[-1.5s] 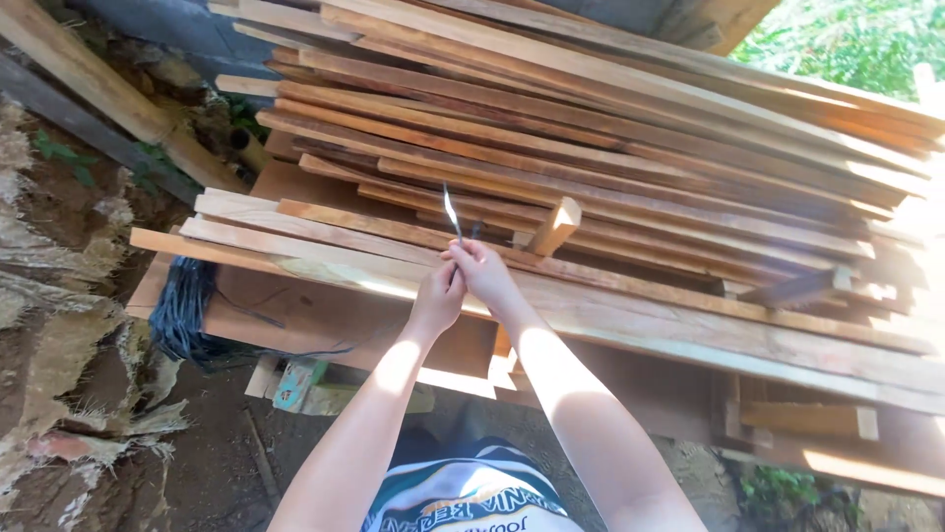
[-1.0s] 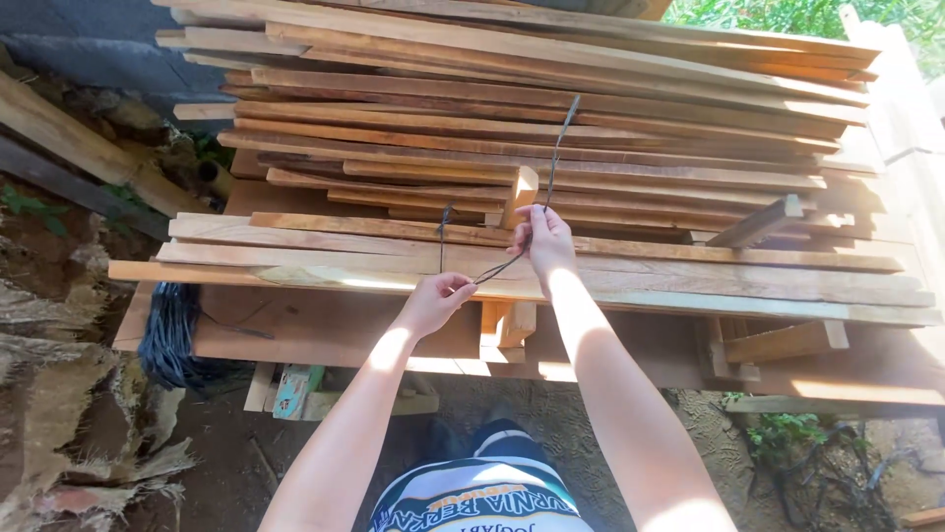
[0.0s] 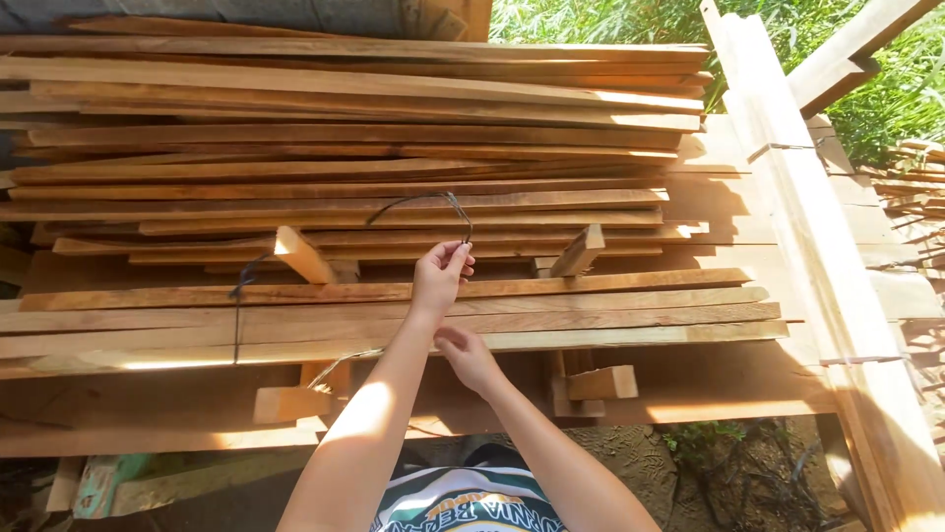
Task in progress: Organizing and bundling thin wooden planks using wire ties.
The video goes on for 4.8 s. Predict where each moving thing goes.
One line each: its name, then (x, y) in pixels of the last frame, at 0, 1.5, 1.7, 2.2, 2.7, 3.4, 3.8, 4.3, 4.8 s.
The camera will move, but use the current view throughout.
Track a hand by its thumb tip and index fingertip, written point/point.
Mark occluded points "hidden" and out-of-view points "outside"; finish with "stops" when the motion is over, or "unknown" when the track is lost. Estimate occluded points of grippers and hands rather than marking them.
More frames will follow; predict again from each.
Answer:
black plastic tie strap: (467, 236) (461, 322) (462, 353) (453, 405) (482, 406) (480, 380) (487, 295) (504, 270) (510, 327)
left hand: (466, 248)/(469, 246) (454, 334)/(461, 331) (453, 371)/(456, 377) (466, 466)/(460, 474) (495, 432)/(486, 438) (463, 290)/(445, 300) (491, 301)/(476, 308) (517, 242)/(512, 259) (517, 280)/(520, 282)
right hand: (439, 343)/(433, 331) (478, 301)/(456, 314) (491, 299)/(472, 312) (474, 340)/(466, 340) (486, 391)/(481, 394) (495, 366)/(479, 378) (492, 376)/(478, 385) (505, 361)/(512, 369) (513, 287)/(507, 294)

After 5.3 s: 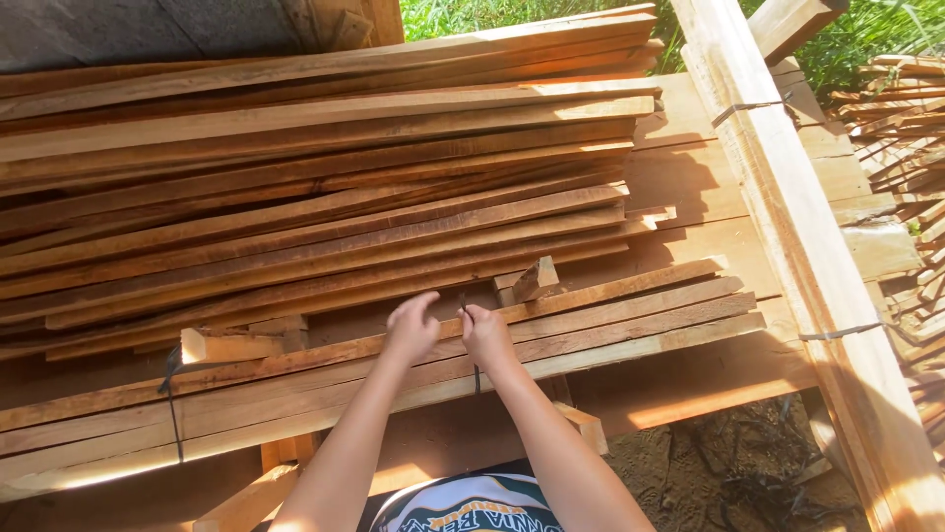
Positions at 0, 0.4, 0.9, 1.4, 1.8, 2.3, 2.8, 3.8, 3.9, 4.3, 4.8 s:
black plastic tie strap: (475, 362) (476, 353) (465, 336) (461, 335) (457, 327) (466, 316) (459, 309) (465, 333) (467, 335) (464, 331) (466, 324)
left hand: (430, 321)/(437, 294) (456, 318)/(462, 318) (462, 320)/(462, 330) (455, 309)/(463, 314) (450, 305)/(457, 310) (468, 307)/(472, 310) (431, 276)/(431, 282) (457, 315)/(459, 314) stops
right hand: (462, 314)/(461, 325) (460, 304)/(464, 296) (428, 260)/(436, 260) (488, 281)/(486, 279) (457, 339)/(455, 337) (465, 318)/(459, 319) (460, 310)/(454, 323) (465, 305)/(459, 312) (465, 305)/(459, 312) (458, 315)/(462, 311) (469, 322)/(463, 322)

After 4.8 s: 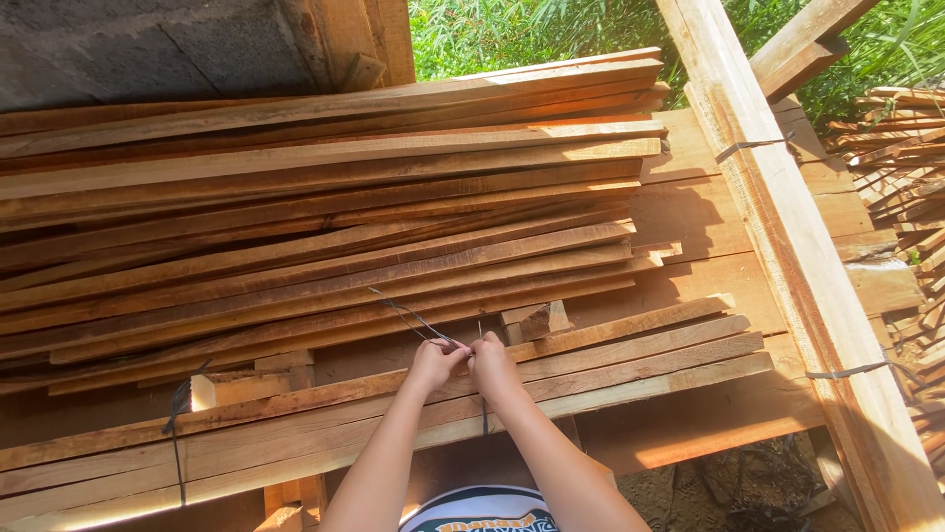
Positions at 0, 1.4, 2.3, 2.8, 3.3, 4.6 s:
left hand: (467, 354)/(467, 353) (460, 328)/(465, 340) (462, 344)/(463, 357) (459, 341)/(465, 349) (458, 337)/(465, 347) (453, 325)/(449, 336)
right hand: (478, 358)/(471, 357) (468, 342)/(465, 359) (468, 374)/(466, 366) (468, 349)/(470, 354) (477, 324)/(480, 342) (477, 356)/(474, 348)

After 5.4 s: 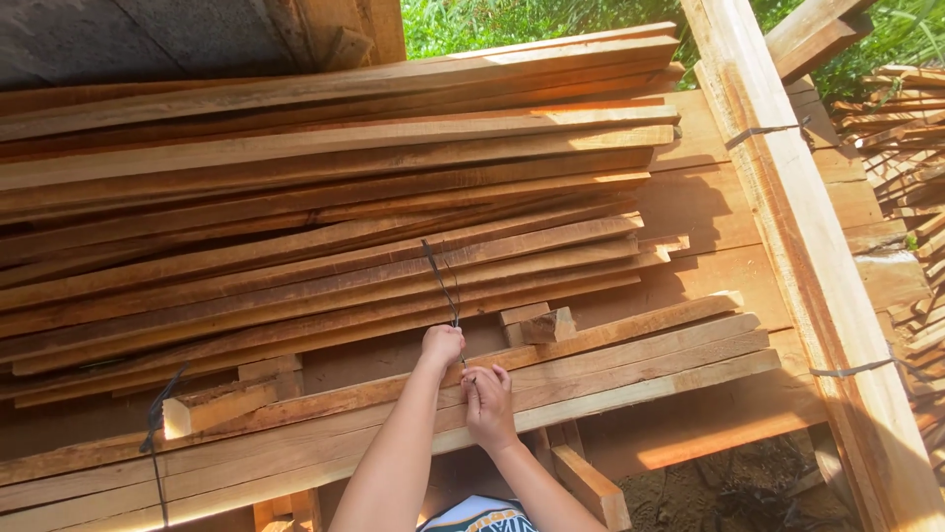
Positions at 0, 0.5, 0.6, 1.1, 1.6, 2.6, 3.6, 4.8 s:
left hand: (458, 333)/(463, 347) (458, 322)/(464, 338) (478, 332)/(467, 352) (462, 348)/(463, 359) (466, 345)/(463, 348) (459, 337)/(464, 351) (451, 307)/(458, 317) (450, 358)/(452, 355)
right hand: (467, 383)/(464, 391) (461, 391)/(460, 387) (461, 391)/(461, 388) (460, 391)/(460, 387) (461, 393)/(462, 389) (460, 391)/(460, 386) (455, 354)/(457, 348) (464, 347)/(462, 350)

